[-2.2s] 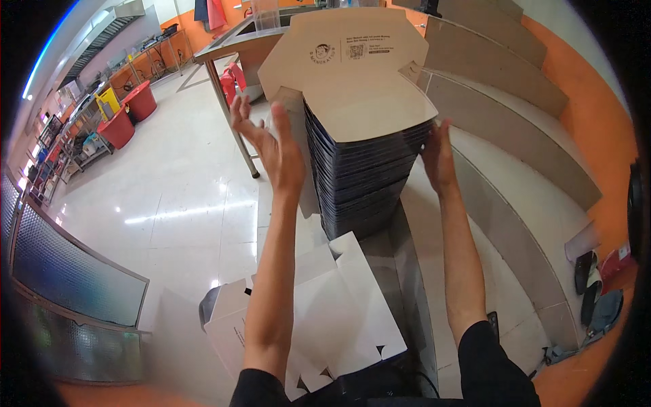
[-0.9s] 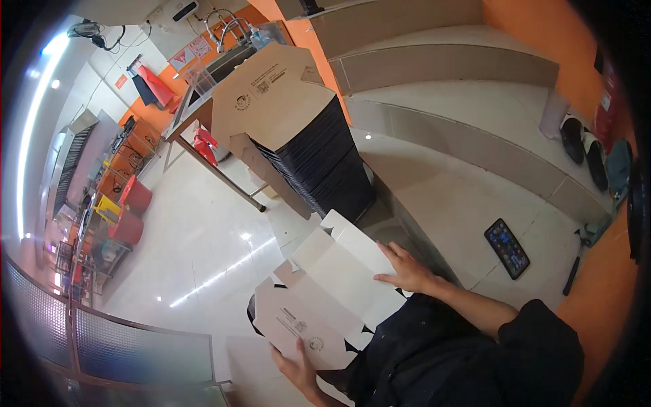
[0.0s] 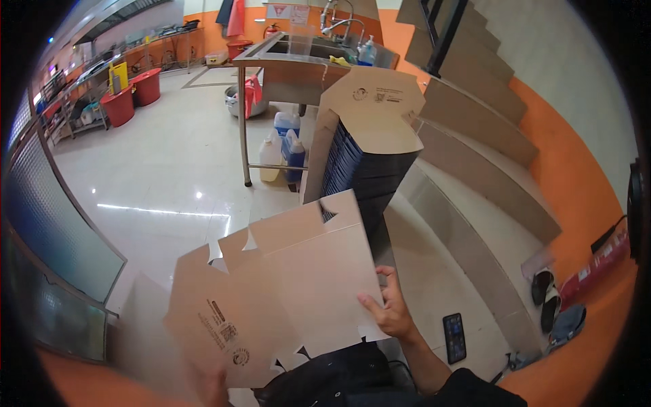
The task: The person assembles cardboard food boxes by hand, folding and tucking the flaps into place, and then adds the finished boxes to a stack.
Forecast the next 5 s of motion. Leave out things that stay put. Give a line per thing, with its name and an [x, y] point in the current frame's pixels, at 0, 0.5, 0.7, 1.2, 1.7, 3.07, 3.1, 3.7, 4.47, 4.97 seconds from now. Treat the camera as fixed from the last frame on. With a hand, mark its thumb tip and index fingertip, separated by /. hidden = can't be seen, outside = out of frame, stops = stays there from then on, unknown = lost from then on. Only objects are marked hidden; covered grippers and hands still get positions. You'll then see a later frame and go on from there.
orange and navy cardboard food box: [285, 295] [337, 298] [337, 306] [325, 289] [265, 285] [301, 279] [305, 276] [285, 299] [258, 297] [261, 298]
left hand: [209, 372]/[195, 341] [315, 316]/[299, 297] [318, 313]/[310, 301] [188, 299]/[211, 283] [334, 277]/[330, 271] [344, 313]/[336, 296] [329, 317]/[319, 301] [251, 357]/[267, 325] [237, 342]/[247, 316] [220, 337]/[228, 312]
right hand: [359, 298]/[368, 274] [346, 320]/[351, 290] [365, 299]/[364, 273] [377, 276]/[380, 254] [352, 322]/[343, 306] [393, 291]/[378, 276] [400, 286]/[381, 274] [402, 297]/[377, 286] [327, 362]/[326, 313] [284, 378]/[270, 365]

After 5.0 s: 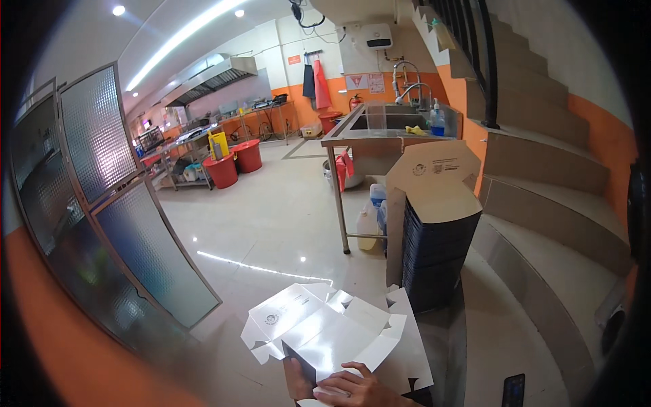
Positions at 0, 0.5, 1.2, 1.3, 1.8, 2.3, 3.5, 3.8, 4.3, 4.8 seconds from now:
orange and navy cardboard food box: [323, 334] [271, 340] [304, 332] [306, 331] [305, 339] [306, 334] [312, 327] [316, 323] [348, 332] [348, 326]
left hand: [288, 365]/[301, 349] [288, 388]/[286, 372] [318, 370]/[306, 359] [316, 369]/[306, 358] [303, 375]/[294, 359] [330, 380]/[326, 373] [325, 377]/[306, 361] [324, 377]/[303, 361] [322, 385]/[296, 370] [319, 375]/[291, 356]
right hand: [329, 405]/[320, 392] [350, 381]/[345, 376] [344, 386]/[341, 371] [344, 384]/[340, 369] [344, 401]/[334, 390] [350, 379]/[350, 365] [334, 393]/[324, 367] [291, 385]/[287, 371] [325, 386]/[316, 365] [322, 389]/[323, 378]

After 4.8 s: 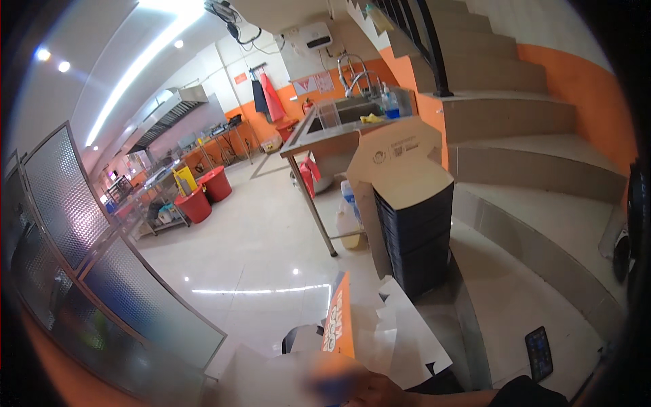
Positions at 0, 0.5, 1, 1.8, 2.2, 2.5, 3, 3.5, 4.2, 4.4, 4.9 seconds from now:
orange and navy cardboard food box: [351, 331] [366, 354] [365, 365] [349, 363] [356, 383] [342, 376] [337, 377] [333, 391] [317, 381] [301, 381] [300, 381]
left hand: [337, 385]/[304, 373] [338, 390]/[313, 364] [325, 390]/[309, 361] [410, 384]/[380, 361] [435, 384]/[399, 360] [405, 391]/[399, 376] [380, 389]/[372, 373] [377, 375]/[365, 367] [355, 382]/[347, 369] [335, 385]/[328, 372] [321, 380]/[320, 366]
right hand: [341, 400]/[339, 389] [398, 329]/[403, 305] [401, 328]/[403, 313] [401, 330]/[404, 327] [398, 337]/[401, 333] [389, 333]/[389, 329] [385, 349]/[388, 338] [379, 374]/[373, 368] [377, 385]/[377, 372] outside/[364, 390] outside/[362, 403]

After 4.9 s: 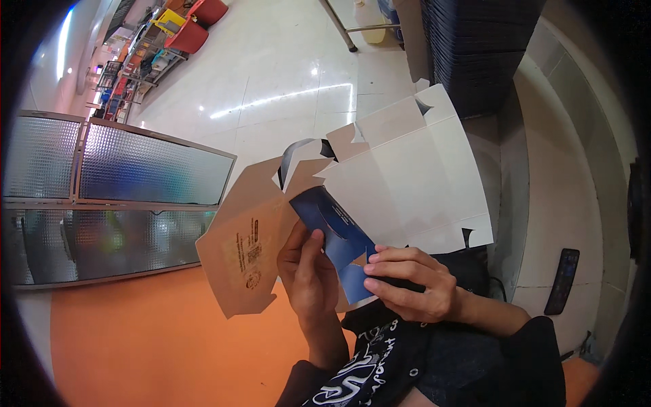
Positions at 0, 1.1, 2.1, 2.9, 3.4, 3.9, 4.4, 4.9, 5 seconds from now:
orange and navy cardboard food box: [285, 239] [305, 218] [328, 235] [328, 240] [337, 234] [333, 227] [370, 172] outside hidden
left hand: [316, 233]/[317, 209] [372, 236]/[365, 215] [388, 225]/[379, 200] [395, 235]/[378, 203] [394, 236]/[384, 204] [388, 241]/[373, 208] [280, 212]/[295, 170] [315, 8]/outside outside
right hand: [381, 298]/[366, 287] [397, 239]/[402, 216] [384, 200]/[381, 196] [388, 203]/[383, 195] [386, 218]/[385, 213] [392, 203]/[397, 205] [452, 151]/[436, 131] unknown

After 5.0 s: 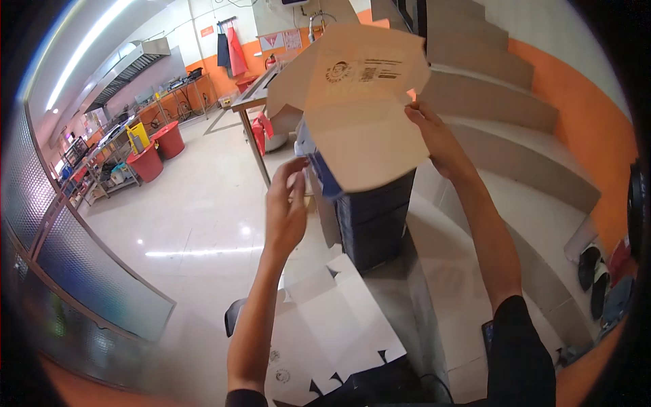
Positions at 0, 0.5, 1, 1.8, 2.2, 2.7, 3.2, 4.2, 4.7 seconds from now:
orange and navy cardboard food box: [358, 117] [369, 113] [361, 106] [363, 113] [361, 113] [361, 115] [354, 117] [344, 103] [354, 121]
left hand: [302, 177]/[303, 160] [339, 160]/[331, 164] [347, 158]/[339, 158] [343, 168]/[338, 157] [343, 168]/[339, 157] [347, 173]/[338, 164] [366, 189]/[347, 169] [366, 188]/[350, 171] [369, 188]/[350, 165]
right hand: [409, 110]/[396, 117] [403, 119]/[409, 119] [326, 135]/[347, 134] [339, 137]/[343, 129] [341, 136]/[343, 129] [342, 140]/[340, 131] [345, 151]/[357, 140] [348, 117]/[352, 116] [355, 152]/[354, 139]

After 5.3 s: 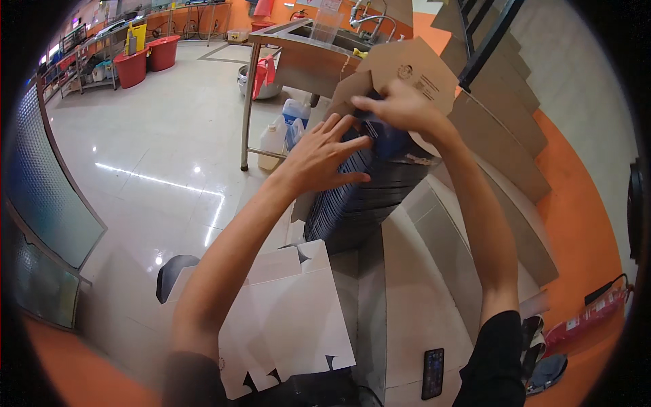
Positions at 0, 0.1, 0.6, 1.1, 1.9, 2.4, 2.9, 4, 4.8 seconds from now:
orange and navy cardboard food box: [399, 107] [403, 104] [400, 106] [400, 105] [394, 109] [397, 107] [393, 108] [395, 106] [385, 117]
left hand: [369, 180]/[367, 144] [368, 181]/[365, 141] [362, 177]/[359, 120] [351, 171]/[354, 121] [370, 170]/[366, 138] [374, 171]/[375, 147] [374, 169]/[373, 147] [377, 171]/[369, 133] [366, 168]/[349, 144]
right hand: [368, 112]/[375, 104] [363, 109]/[371, 100] [367, 107]/[371, 97] [366, 106]/[372, 96] [386, 149]/[396, 139] [387, 146]/[393, 137] [381, 145]/[391, 129] [423, 108]/[421, 109] [422, 124]/[412, 133]

